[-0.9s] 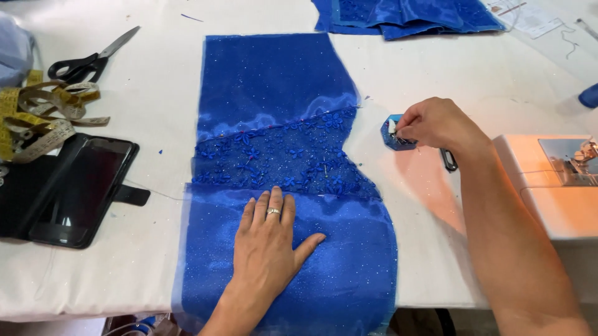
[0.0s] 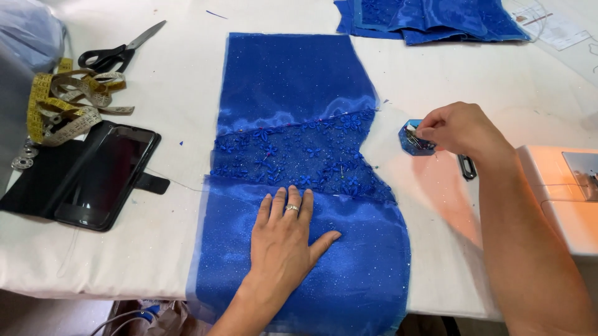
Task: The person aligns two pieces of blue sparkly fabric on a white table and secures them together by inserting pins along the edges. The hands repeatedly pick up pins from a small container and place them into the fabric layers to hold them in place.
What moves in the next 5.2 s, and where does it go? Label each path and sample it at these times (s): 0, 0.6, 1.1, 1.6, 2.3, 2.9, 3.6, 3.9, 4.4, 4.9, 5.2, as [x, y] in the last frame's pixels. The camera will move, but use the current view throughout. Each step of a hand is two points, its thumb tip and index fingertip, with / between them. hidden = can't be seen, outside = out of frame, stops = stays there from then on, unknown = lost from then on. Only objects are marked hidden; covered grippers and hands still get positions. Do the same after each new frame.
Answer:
thin sewing pin: hidden [414, 110] [319, 186] [314, 193] [317, 193] [316, 193] [311, 193] [310, 192] hidden hidden hidden
right hand: [421, 132]/[419, 139] [422, 119]/[415, 117] [328, 184]/[325, 185] [323, 193]/[322, 195] [326, 193]/[324, 196] [325, 193]/[323, 195] [320, 193]/[318, 194] stops

